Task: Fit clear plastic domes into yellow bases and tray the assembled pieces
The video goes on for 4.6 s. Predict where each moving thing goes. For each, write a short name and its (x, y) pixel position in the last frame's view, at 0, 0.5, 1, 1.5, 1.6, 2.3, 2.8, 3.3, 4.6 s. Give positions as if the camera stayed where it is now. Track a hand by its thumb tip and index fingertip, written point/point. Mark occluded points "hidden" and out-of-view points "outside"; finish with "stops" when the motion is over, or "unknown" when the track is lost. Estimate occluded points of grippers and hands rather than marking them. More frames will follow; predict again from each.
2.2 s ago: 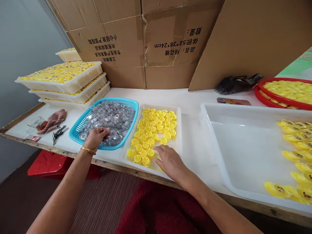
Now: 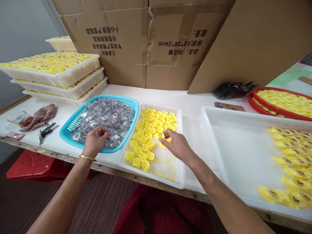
yellow plastic base: (162, 143) (167, 152) (171, 155) (171, 153) (171, 154) (170, 156) (170, 155) (168, 156) (167, 156)
clear plastic dome: (107, 135) (143, 145) (158, 147) (166, 150) (166, 152) (168, 155) (168, 154) (166, 155) (165, 156)
left hand: (109, 132)/(108, 133) (144, 146)/(140, 145) (158, 148)/(160, 150) (164, 155)/(170, 151) (164, 153)/(168, 154) (168, 161)/(174, 151) (169, 158)/(165, 154) (167, 159)/(168, 154) (167, 159)/(168, 158)
right hand: (161, 138)/(162, 136) (169, 156)/(169, 150) (170, 158)/(170, 152) (169, 156)/(169, 151) (169, 158)/(168, 152) (168, 161)/(164, 151) (169, 159)/(168, 150) (167, 160)/(166, 153) (169, 156)/(164, 152)

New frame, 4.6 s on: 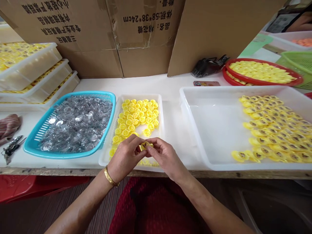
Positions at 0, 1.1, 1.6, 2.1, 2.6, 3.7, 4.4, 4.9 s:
yellow plastic base: (144, 146) (150, 142) (150, 144) (151, 144) (153, 148) (150, 140) (159, 142) (242, 138)
clear plastic dome: (144, 146) (150, 142) (149, 144) (150, 145) (152, 149) (148, 140) (159, 142) (242, 137)
left hand: (146, 148)/(147, 147) (150, 141)/(149, 140) (151, 146)/(149, 145) (152, 147)/(148, 145) (153, 152)/(153, 148) (148, 138)/(148, 142) (158, 142)/(153, 142) unknown
right hand: (146, 146)/(144, 142) (149, 144)/(151, 130) (149, 149)/(150, 127) (152, 147)/(150, 130) (154, 150)/(148, 142) (156, 137)/(150, 132) (163, 139)/(158, 134) (241, 135)/(240, 135)

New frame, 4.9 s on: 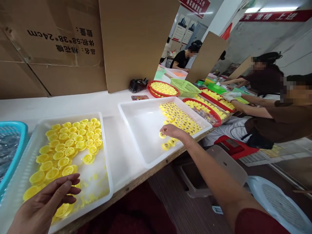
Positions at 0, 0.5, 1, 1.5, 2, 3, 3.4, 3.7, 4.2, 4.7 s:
yellow plastic base: (88, 159) (88, 159) (88, 159) (88, 159) (86, 162) (92, 171) (93, 170) (89, 170) (79, 177) (78, 176)
clear plastic dome: hidden hidden hidden hidden hidden hidden outside outside (36, 189) (58, 182)
right hand: (161, 132)/(161, 132) (164, 132)/(165, 131) (160, 132)/(160, 131) (86, 161)/(79, 159) (84, 160)/(81, 164) (95, 169)/(85, 174) (92, 172)/(90, 174) (86, 174)/(83, 172) (74, 185)/(68, 181) (76, 183)/(67, 177)

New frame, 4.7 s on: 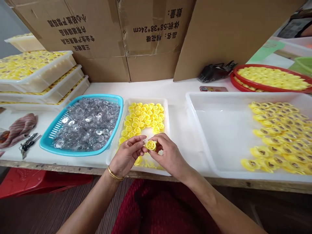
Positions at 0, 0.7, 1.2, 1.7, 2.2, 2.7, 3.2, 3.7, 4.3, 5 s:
clear plastic dome: (145, 142) (147, 142) (150, 143) (151, 144) (149, 144) (149, 144) (150, 144) (151, 146) (153, 144) (153, 142)
left hand: (145, 142)/(146, 137) (150, 145)/(150, 139) (151, 146)/(151, 135) (151, 144)/(152, 138) (150, 142)/(149, 139) (152, 148)/(152, 138) (150, 149)/(154, 140) (153, 150)/(156, 142) (153, 145)/(152, 139) (159, 148)/(156, 139)
right hand: (152, 149)/(149, 142) (153, 148)/(149, 141) (153, 148)/(150, 140) (155, 148)/(149, 140) (152, 148)/(148, 141) (153, 148)/(148, 140) (153, 148)/(146, 138) (151, 144)/(148, 136) (153, 146)/(153, 133) (160, 139)/(154, 136)

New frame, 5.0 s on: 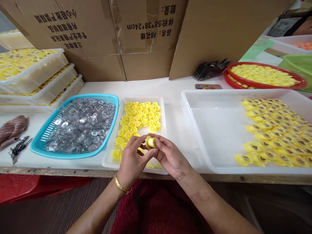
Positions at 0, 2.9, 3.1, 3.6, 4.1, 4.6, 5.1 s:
yellow plastic base: (151, 142) (256, 128) (259, 127) hidden hidden hidden hidden
clear plastic dome: (149, 142) (258, 128) (261, 127) hidden hidden hidden hidden
right hand: (155, 138)/(150, 135) (257, 132)/(258, 131) (261, 131)/(262, 129) (251, 143)/(253, 143) (253, 161)/(252, 158) (214, 145)/(219, 144) (143, 140)/(136, 134)

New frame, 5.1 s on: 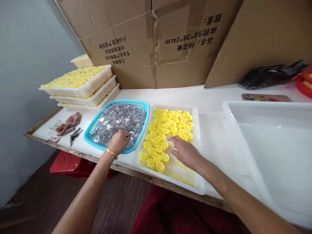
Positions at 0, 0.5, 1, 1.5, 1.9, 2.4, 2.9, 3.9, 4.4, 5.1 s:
yellow plastic base: (165, 157) (165, 157) (168, 161) (175, 161) (174, 159) (177, 156) (178, 155) (179, 154) stops
clear plastic dome: hidden hidden hidden hidden hidden hidden (168, 147) (175, 151) (179, 153) (181, 153)
left hand: (128, 137)/(131, 135) (133, 139)/(134, 142) (129, 138)/(130, 140) (127, 138)/(128, 135) (128, 135)/(128, 137) (127, 132)/(126, 136) (168, 148)/(169, 148) (179, 155)/(173, 150) (183, 158)/(180, 148) (182, 152)/(177, 150)
right hand: (172, 150)/(165, 141) (171, 152)/(167, 146) (169, 163)/(167, 157) (176, 164)/(175, 159) (174, 161)/(174, 157) (176, 159)/(175, 153) (175, 156)/(178, 151) (178, 157)/(178, 149) stops

